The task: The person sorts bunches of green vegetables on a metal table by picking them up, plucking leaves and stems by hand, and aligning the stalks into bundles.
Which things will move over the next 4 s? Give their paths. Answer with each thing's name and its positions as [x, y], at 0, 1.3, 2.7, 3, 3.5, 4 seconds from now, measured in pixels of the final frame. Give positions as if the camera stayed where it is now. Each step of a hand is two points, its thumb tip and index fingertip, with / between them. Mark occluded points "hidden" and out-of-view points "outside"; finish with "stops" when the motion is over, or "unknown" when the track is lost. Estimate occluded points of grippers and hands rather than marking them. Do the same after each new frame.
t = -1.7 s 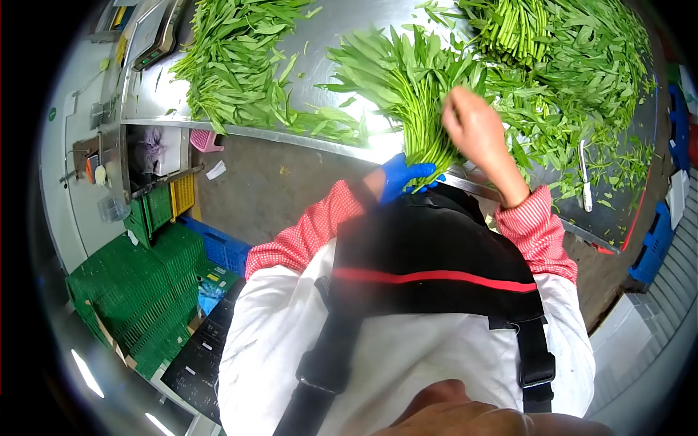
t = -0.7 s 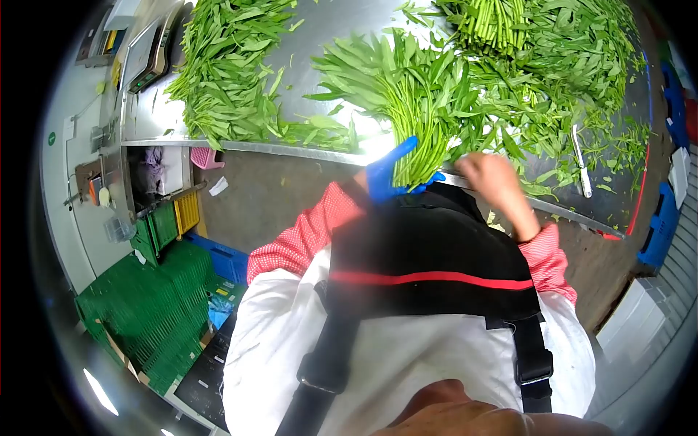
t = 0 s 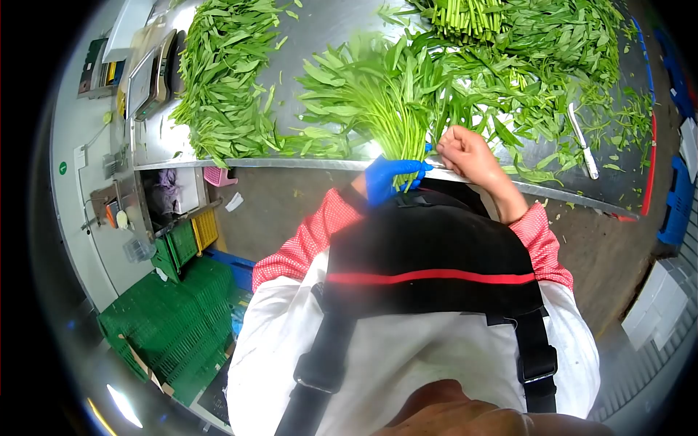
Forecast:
bunch of water spinach: [390, 107] [413, 104] [397, 94] [347, 77] [282, 114] [217, 145]
left hand: [416, 166]/[427, 164] [433, 177]/[442, 169] [294, 62]/[301, 26] [261, 64]/[262, 21] [237, 82]/[228, 57] [195, 165]/[186, 154]
right hand: [438, 149]/[442, 151] [481, 73]/[483, 73] [345, 62]/[346, 47] outside [231, 71]/[230, 68] [134, 130]/[155, 114]

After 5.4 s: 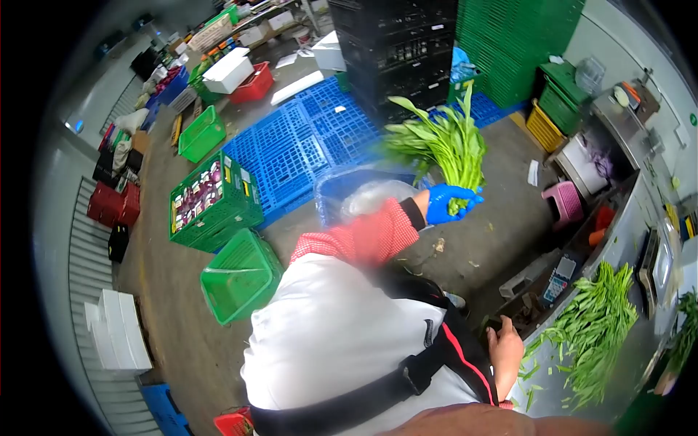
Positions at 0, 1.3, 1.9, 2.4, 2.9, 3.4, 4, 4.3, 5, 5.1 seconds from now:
bunch of water spinach: [449, 150] [527, 219] [429, 121] [536, 251] [559, 279] [558, 292] [556, 283] [560, 286] [539, 262] [539, 244]
left hand: [469, 196]/[480, 191] [481, 268]/[480, 271] [463, 203]/[469, 190] [492, 311]/[501, 302] [503, 327]/[507, 323] [507, 334]/[508, 332] [509, 327]/[509, 325] [512, 339]/[511, 340] [501, 311]/[502, 310] [521, 286]/[525, 286]
right hand: [492, 330]/[505, 318] [526, 275]/[531, 270] [495, 292]/[495, 291] [532, 291]/[539, 285] [552, 301]/[554, 303] [561, 312]/[563, 313] [543, 310]/[545, 316] [537, 318]/[548, 315] [566, 355]/[567, 352] [552, 363]/[552, 362]

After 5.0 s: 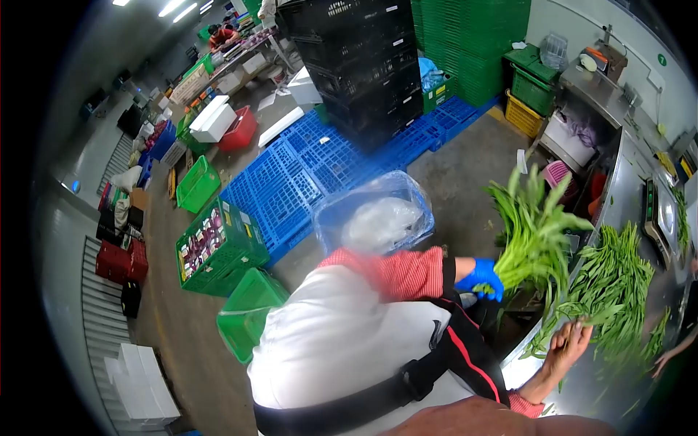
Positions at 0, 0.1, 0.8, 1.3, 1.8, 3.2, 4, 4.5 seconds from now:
bunch of water spinach: [529, 238] [520, 217] [578, 180] [597, 283] [607, 323] [618, 294] hidden hidden
left hand: [502, 293]/[503, 293] [512, 262]/[516, 262] [519, 213]/[533, 199] [596, 213]/[614, 215] [624, 295]/[630, 296] [611, 305]/[623, 315] outside outside
right hand: [578, 321]/[580, 318] [567, 334]/[567, 332] [525, 372]/[540, 365] [580, 365]/[588, 364] [611, 307]/[634, 309] [595, 314]/[607, 319] outside outside

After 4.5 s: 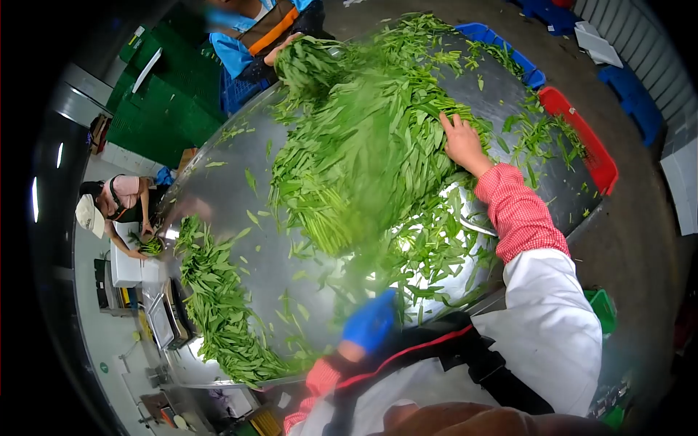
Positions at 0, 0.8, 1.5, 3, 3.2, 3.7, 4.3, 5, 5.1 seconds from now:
bunch of water spinach: [398, 118] [394, 96] [400, 96] [398, 112] [397, 113] [403, 105] [404, 101] [396, 101] [395, 116]
left hand: [390, 316]/[390, 295] [462, 273]/[458, 252] [485, 249]/[476, 228] [489, 253]/[478, 235] [487, 256]/[478, 235] [490, 250]/[483, 229] [482, 164]/[477, 132] [435, 102]/[439, 101] [426, 115]/[436, 111]
right hand: [452, 141]/[444, 114] [433, 90]/[436, 73] [434, 90]/[427, 81] [449, 111]/[432, 94] [454, 118]/[437, 95] [449, 94]/[442, 85] [455, 102]/[446, 86] [446, 107]/[439, 92] [450, 131]/[443, 106]

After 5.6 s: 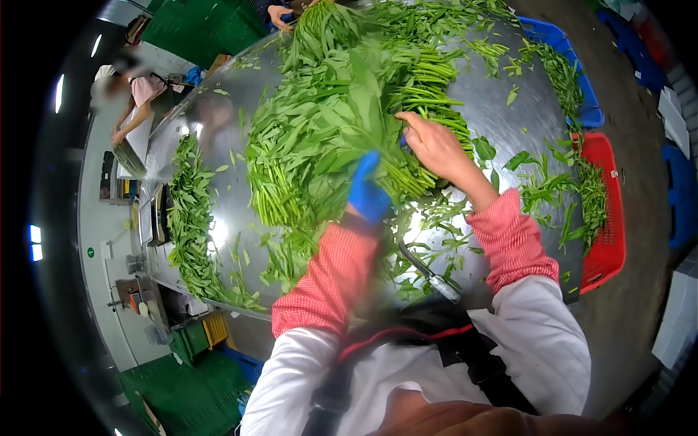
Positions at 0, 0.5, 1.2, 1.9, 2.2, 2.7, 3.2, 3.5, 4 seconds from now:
bunch of water spinach: [369, 133] [345, 151] [270, 276] [287, 285] [317, 264] [320, 265] [321, 294] [297, 310] [288, 304]
curved knife with pale handle: [429, 274] [429, 274] [429, 274] [410, 260] [432, 255] [386, 253] [444, 278] [359, 291] hidden
left hand: [373, 153]/[388, 142] [350, 174]/[366, 158] [311, 309]/[306, 289] [320, 295]/[316, 273] [357, 264]/[347, 246] [357, 267]/[347, 249] [335, 273]/[337, 253] [305, 299]/[310, 280] [280, 275]/[289, 249]
right hand: [407, 132]/[404, 119] [383, 166]/[414, 140] [318, 304]/[312, 280] [383, 290]/[395, 276] [434, 288]/[441, 276] [381, 273]/[387, 268] [433, 302]/[437, 294] [368, 314]/[362, 313] [369, 297]/[386, 253]

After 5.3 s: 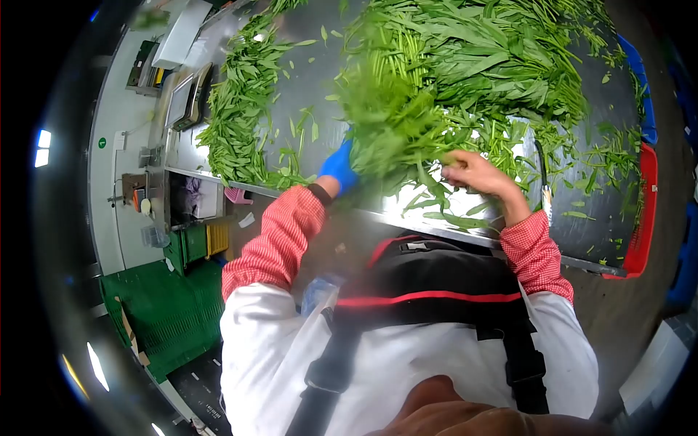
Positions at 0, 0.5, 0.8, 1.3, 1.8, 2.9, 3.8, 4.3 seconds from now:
bunch of water spinach: [390, 131] [372, 149] [403, 117] [388, 121] [364, 139] [389, 126] [396, 140] [376, 147]
left hand: [361, 172]/[351, 144] [352, 182]/[356, 158] [365, 172]/[365, 145] [344, 179]/[342, 149] [334, 170]/[338, 136] [330, 163]/[345, 125] [352, 174]/[351, 143] [344, 194]/[345, 166]
right hand: [444, 173]/[443, 162] [482, 107]/[482, 103] [433, 143]/[426, 128] [467, 106]/[458, 103] [423, 165]/[410, 156] [505, 91]/[504, 99] [504, 93]/[491, 83] [565, 91]/[550, 81]

